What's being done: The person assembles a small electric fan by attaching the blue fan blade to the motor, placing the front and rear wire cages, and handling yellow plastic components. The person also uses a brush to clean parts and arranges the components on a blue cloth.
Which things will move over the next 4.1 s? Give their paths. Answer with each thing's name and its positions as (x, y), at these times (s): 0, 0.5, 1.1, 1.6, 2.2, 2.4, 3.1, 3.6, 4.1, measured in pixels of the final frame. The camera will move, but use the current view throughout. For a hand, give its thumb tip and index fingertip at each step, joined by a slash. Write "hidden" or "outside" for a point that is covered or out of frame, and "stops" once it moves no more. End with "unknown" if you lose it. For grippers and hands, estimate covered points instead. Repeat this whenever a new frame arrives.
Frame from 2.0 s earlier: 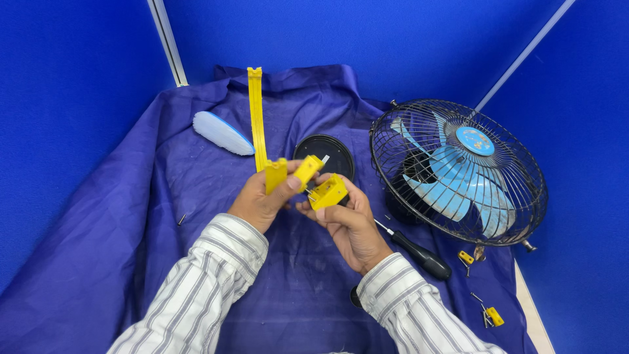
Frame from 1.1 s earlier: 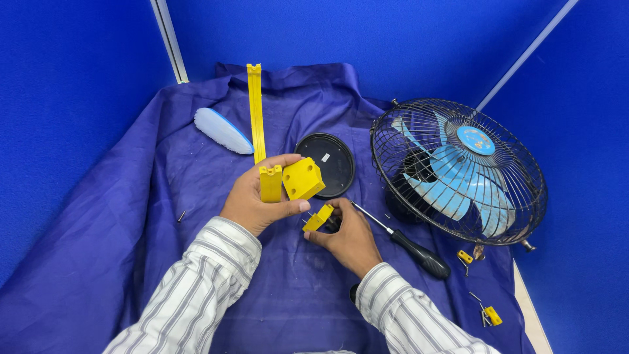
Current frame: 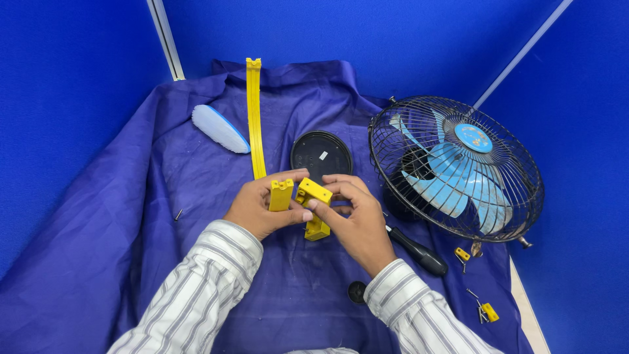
yellow plastic clamp cover: (313, 194) (320, 189) (312, 178) (311, 188) (299, 198) (299, 198) (299, 198) (294, 198) (292, 201)
yellow clamp with screws and black joint: (316, 229) (316, 229) (316, 229) (316, 229) (328, 210) (326, 217) (320, 223) (308, 238) (308, 238)
left hand: (306, 215)/(306, 176) (291, 214)/(264, 179) (271, 210)/(270, 195) (286, 196)/(285, 182) (284, 196)/(282, 182) (284, 196)/(282, 182) (278, 194)/(277, 179) (271, 194)/(269, 181) (267, 194)/(267, 181)
right hand: (314, 205)/(319, 188) (327, 187)/(323, 182) (318, 193)/(320, 166) (306, 197)/(316, 178) (323, 233)/(330, 204) (321, 229)/(326, 212) (313, 234)/(324, 207) (292, 216)/(301, 191) (297, 221)/(301, 195)

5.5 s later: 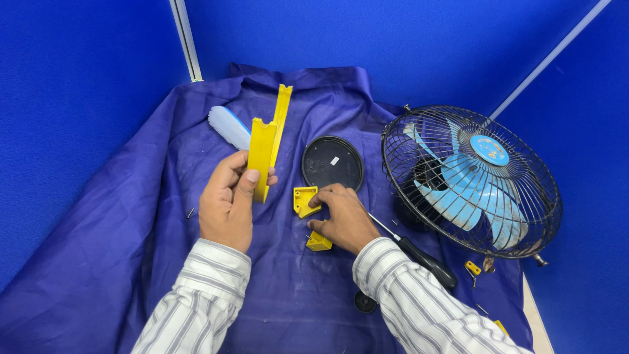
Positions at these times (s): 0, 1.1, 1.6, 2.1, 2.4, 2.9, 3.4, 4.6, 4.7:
curved yellow plastic bracket: (263, 177) (267, 191) (271, 188) (282, 162) (286, 153) (277, 147) (242, 146) (277, 107) (271, 103)
blue and white brush: (230, 128) (230, 128) (230, 128) (230, 128) (230, 128) (230, 128) (215, 157) (209, 161) (209, 161)
left hand: (255, 170)/(258, 157) (252, 169)/(255, 156) (264, 174)/(264, 160) (282, 219)/(277, 205) (272, 219)/(266, 208) (264, 218)/(272, 205) (285, 198)/(304, 200) (276, 218)/(267, 202) (276, 218)/(267, 202)
right hand: (311, 227)/(314, 207) (309, 233)/(318, 208) (313, 245)/(325, 213) (317, 256)/(325, 223) (319, 255)/(325, 223) (319, 253)/(326, 219) (319, 254)/(327, 213) (319, 257)/(327, 221) (320, 258)/(327, 221)

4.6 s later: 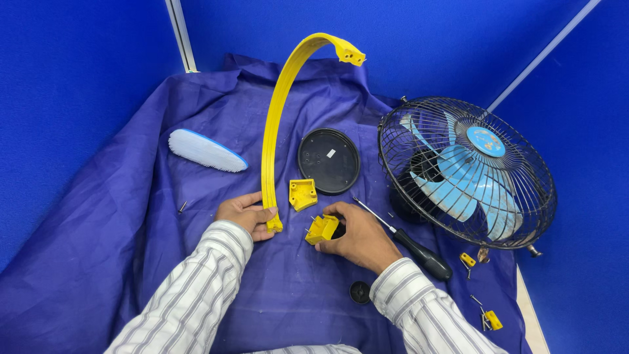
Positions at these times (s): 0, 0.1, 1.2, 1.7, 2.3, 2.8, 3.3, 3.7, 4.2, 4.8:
curved yellow plastic bracket: (277, 98) (272, 94) (271, 84) (293, 66) (312, 64) (249, 67) (227, 59) (230, 54) (202, 65) (217, 70)
yellow clamp with screws and black joint: (321, 229) (322, 229) (311, 225) (308, 217) (311, 220) (314, 218) (321, 214) stops
left hand: (274, 211)/(266, 195) (274, 210)/(266, 195) (278, 209)/(272, 195) (289, 202)/(288, 191) (294, 201)/(290, 190) (296, 197)/(293, 188) (293, 188)/(293, 184) (294, 186)/(294, 182) (298, 185)/(294, 180) (287, 184)/(283, 179)
right hand: (317, 250)/(326, 214) (317, 251)/(326, 214) (313, 238)/(309, 206) (317, 226)/(311, 195) (321, 226)/(312, 196) (325, 225)/(316, 195) (339, 218)/(319, 193) (343, 212)/(315, 195) (343, 211)/(315, 195) (337, 220)/(321, 192)

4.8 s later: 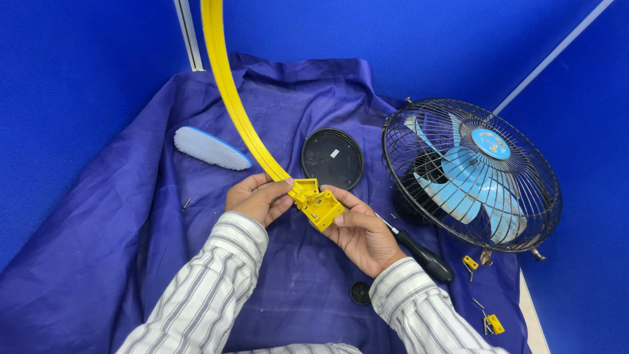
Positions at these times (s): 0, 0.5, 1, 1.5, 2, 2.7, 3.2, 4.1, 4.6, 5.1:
curved yellow plastic bracket: (220, 67) (197, 70) (190, 71) (149, 71) (154, 64) (144, 81) (174, 72) (145, 82) (156, 79) (171, 74)
yellow clamp with screws and black joint: (323, 209) (315, 199) (319, 199) (316, 199) (315, 196) (321, 194) (319, 196) (309, 206) stops
left hand: (288, 182)/(284, 177) (290, 178)/(287, 175) (289, 176)/(281, 174) (289, 177)/(282, 176) (290, 177)/(282, 177) (300, 183)/(290, 182) (298, 184)/(286, 185) (288, 197)/(285, 189) (287, 194)/(276, 183) (292, 192)/(282, 179)
right hand: (338, 217)/(322, 190) (313, 224)/(326, 185) (323, 219)/(339, 181) (324, 210)/(320, 177) (321, 211)/(327, 178) (323, 211)/(334, 176) (316, 213)/(331, 182) (303, 223)/(319, 193) stops

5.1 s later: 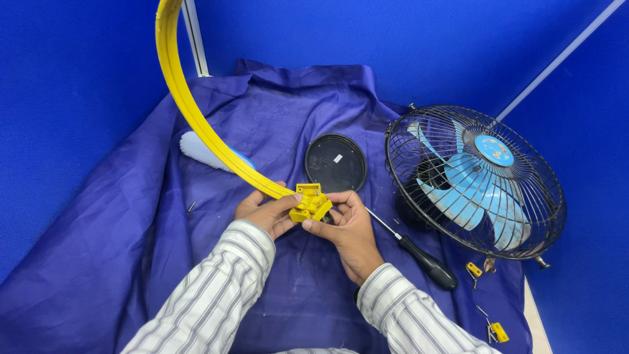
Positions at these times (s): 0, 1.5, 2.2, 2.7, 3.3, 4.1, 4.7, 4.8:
curved yellow plastic bracket: (177, 85) (118, 93) (180, 121) (209, 149) (160, 109) (163, 94) (132, 94) (123, 92)
yellow clamp with screws and black joint: (313, 208) (311, 208) (310, 208) (313, 216) (310, 206) (318, 201) (322, 197) (321, 196)
left hand: (295, 197)/(285, 185) (291, 191)/(282, 189) (298, 182)/(289, 187) (288, 193)/(272, 186) (292, 192)/(266, 187) (304, 189)/(275, 185) (308, 187)/(283, 182) (308, 187)/(282, 182)
right hand: (306, 226)/(324, 198) (299, 225)/(323, 197) (291, 224)/(326, 200) (296, 229)/(324, 203) (294, 219)/(323, 195) (299, 211)/(324, 172) (300, 205)/(335, 166) (299, 205)/(340, 162)

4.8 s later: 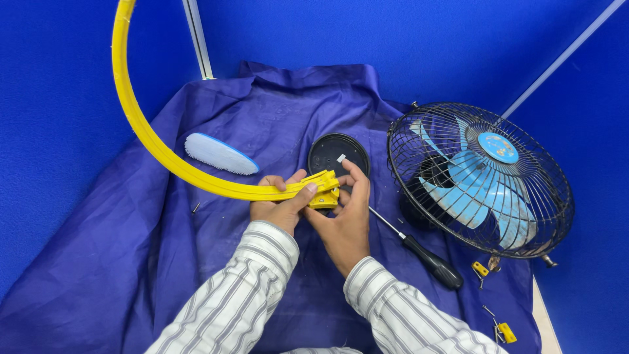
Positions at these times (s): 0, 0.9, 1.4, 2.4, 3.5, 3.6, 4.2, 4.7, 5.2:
curved yellow plastic bracket: (126, 94) (111, 101) (101, 111) (169, 262) (180, 254) (180, 254) (183, 239) (193, 188) (198, 180)
yellow clamp with screws and black joint: (324, 198) (312, 200) (313, 196) (308, 192) (312, 181) (312, 181) (312, 169) (332, 102) (335, 96)
left hand: (311, 188)/(285, 184) (298, 191)/(272, 186) (296, 187)/(271, 179) (296, 175)/(273, 173) (297, 162)/(279, 162) (297, 162)/(279, 163) (296, 146)/(278, 144) (313, 78)/(292, 77) (316, 65)/(293, 63)
right hand: (302, 207)/(343, 164) (310, 213)/(314, 170) (311, 211)/(317, 172) (307, 198)/(311, 169) (311, 186)/(324, 157) (311, 187)/(325, 157) (311, 176)/(324, 147) (330, 112)/(340, 82) (334, 105)/(346, 72)

